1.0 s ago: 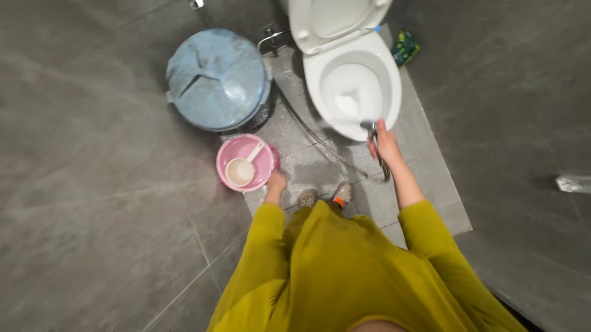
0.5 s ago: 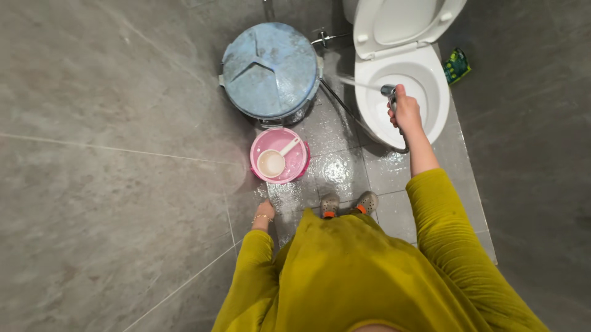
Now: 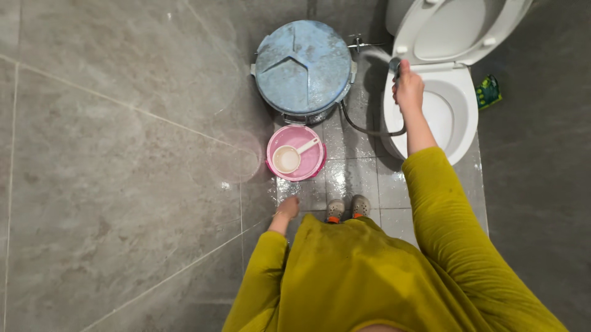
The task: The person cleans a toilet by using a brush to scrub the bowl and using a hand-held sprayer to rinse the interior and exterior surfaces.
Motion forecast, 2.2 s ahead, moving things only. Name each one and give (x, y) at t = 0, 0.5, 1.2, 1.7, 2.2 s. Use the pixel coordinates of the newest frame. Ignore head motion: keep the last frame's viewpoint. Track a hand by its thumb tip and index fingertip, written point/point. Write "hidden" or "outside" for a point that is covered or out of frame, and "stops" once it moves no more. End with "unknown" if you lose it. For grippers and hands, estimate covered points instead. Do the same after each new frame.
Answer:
chrome hand-held sprayer: (396, 73) (419, 114) (519, 241) (489, 268) (471, 255)
left hand: (296, 203)/(297, 199) (280, 214)/(279, 213) (320, 184)/(320, 181) (318, 184)/(318, 181) (327, 186)/(328, 185)
right hand: (408, 58)/(394, 83) (432, 101)/(417, 124) (537, 242)/(522, 232) (517, 281)/(484, 266) (496, 252)/(464, 251)

